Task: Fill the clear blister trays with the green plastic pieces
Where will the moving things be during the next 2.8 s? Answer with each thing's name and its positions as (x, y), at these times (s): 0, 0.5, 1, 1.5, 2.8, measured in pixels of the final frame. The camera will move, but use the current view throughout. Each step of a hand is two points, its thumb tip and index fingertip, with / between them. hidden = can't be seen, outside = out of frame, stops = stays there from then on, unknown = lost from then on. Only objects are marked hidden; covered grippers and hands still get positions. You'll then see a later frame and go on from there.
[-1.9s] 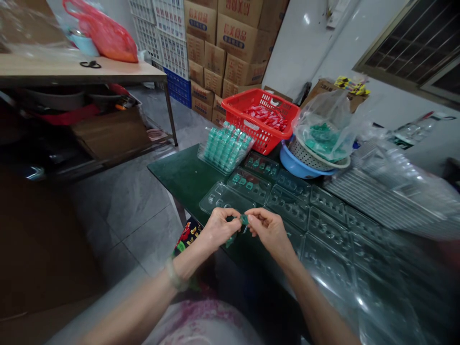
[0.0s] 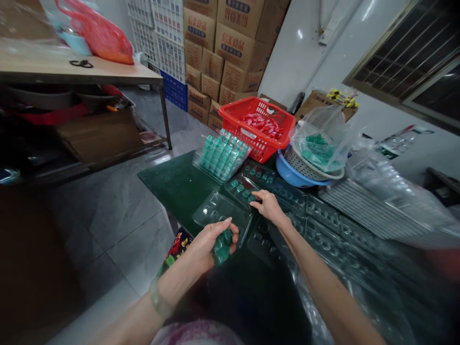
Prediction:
bunch of green plastic pieces: (222, 247) (233, 248) (232, 249) (231, 257) (230, 249)
small green plastic piece: hidden (241, 232) (246, 231) (249, 230) (258, 203)
left hand: (232, 218)/(237, 231) (241, 224)/(248, 228) (244, 224)/(243, 230) (248, 233)/(246, 236) (240, 224)/(245, 227)
right hand: (252, 201)/(251, 192) (250, 234)/(244, 223) (249, 234)/(246, 225) (251, 236)/(248, 226) (258, 201)/(258, 202)

